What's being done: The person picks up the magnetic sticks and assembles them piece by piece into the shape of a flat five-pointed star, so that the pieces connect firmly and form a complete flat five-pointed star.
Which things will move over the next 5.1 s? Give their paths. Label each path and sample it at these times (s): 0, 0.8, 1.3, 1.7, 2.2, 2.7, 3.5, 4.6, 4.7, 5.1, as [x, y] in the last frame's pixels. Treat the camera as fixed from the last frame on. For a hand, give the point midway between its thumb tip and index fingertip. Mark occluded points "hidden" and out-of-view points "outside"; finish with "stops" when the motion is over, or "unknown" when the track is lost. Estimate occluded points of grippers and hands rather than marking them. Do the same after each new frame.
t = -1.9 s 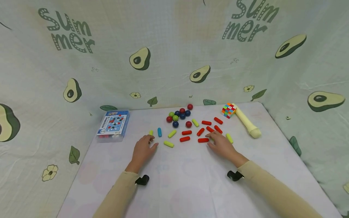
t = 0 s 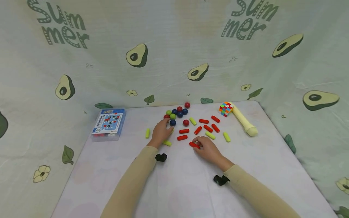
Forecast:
dark blue magnetic ball: [172, 123] [173, 123] [174, 124] [175, 129] [180, 138] [184, 143] [186, 143] stops
left hand: [172, 124] [175, 122] [176, 124] [177, 130] [182, 140] [185, 144] [188, 144] [173, 142] [172, 143] [170, 146]

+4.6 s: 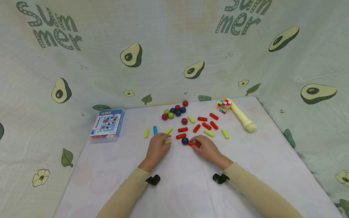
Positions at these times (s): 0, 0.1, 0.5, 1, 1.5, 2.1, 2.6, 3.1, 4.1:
lime green magnetic stick: [166, 142] [166, 142] [166, 144] [171, 147] [173, 146] [178, 146] [177, 146] [178, 145] hidden
left hand: [171, 141] [170, 142] [168, 145] [174, 148] [175, 147] [179, 147] [180, 147] [183, 144] [186, 142]

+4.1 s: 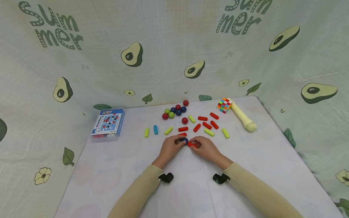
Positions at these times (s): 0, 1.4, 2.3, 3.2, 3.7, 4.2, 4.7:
red magnetic ball: [185, 121] [185, 121] [185, 121] [193, 130] [198, 139] [201, 146] [200, 150]
right hand: [192, 147] [187, 120] [185, 121] [193, 132] [198, 141] [202, 149] [201, 152]

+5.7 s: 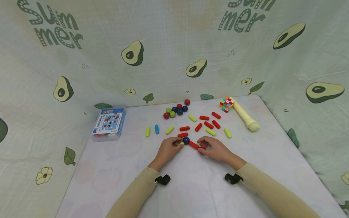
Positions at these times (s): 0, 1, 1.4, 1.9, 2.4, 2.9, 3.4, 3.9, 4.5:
left hand: [184, 144] [179, 149] [180, 149] [178, 144] [165, 126] [163, 118] [167, 115] [167, 115] [169, 121]
right hand: [199, 148] [186, 143] stops

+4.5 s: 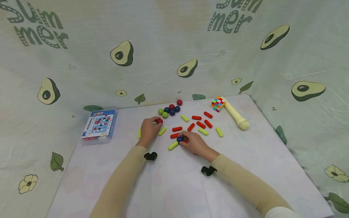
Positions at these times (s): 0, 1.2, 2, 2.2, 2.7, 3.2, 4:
red magnetic ball: [159, 122] [164, 144] [166, 149] stops
left hand: [161, 122] [166, 145] [167, 151] stops
right hand: [180, 142] [180, 142] [181, 142] [182, 142] [191, 150] [195, 151] [192, 149]

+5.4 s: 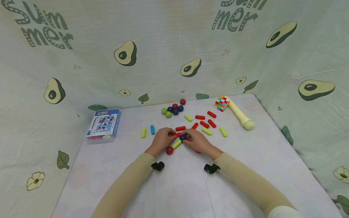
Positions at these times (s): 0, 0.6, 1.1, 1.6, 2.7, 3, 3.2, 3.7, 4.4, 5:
dark blue magnetic ball: [183, 137] [183, 135] [182, 133] [182, 132] [182, 132] [182, 133] [181, 133] [180, 134] [177, 131] [176, 130]
lime green magnetic stick: [177, 144] [177, 141] [176, 139] [176, 139] [176, 139] [176, 139] [176, 139] [174, 140] [172, 138] [171, 137]
red magnetic ball: hidden hidden hidden hidden hidden hidden hidden [197, 142] [190, 142] [188, 142]
red magnetic ball: [170, 150] [170, 148] [170, 145] [169, 145] [169, 145] [170, 146] [170, 146] [168, 146] [165, 145] [165, 143]
red magnetic stick: [176, 135] [166, 139] [163, 142] [161, 144] [166, 153] stops
left hand: [176, 137] [166, 142] [164, 145] [163, 145] [167, 151] [170, 146] [170, 147] [171, 147] [168, 146] [167, 144]
right hand: [183, 140] [183, 137] [182, 134] [182, 133] [182, 133] [182, 134] [183, 134] [191, 141] [191, 144] [189, 142]

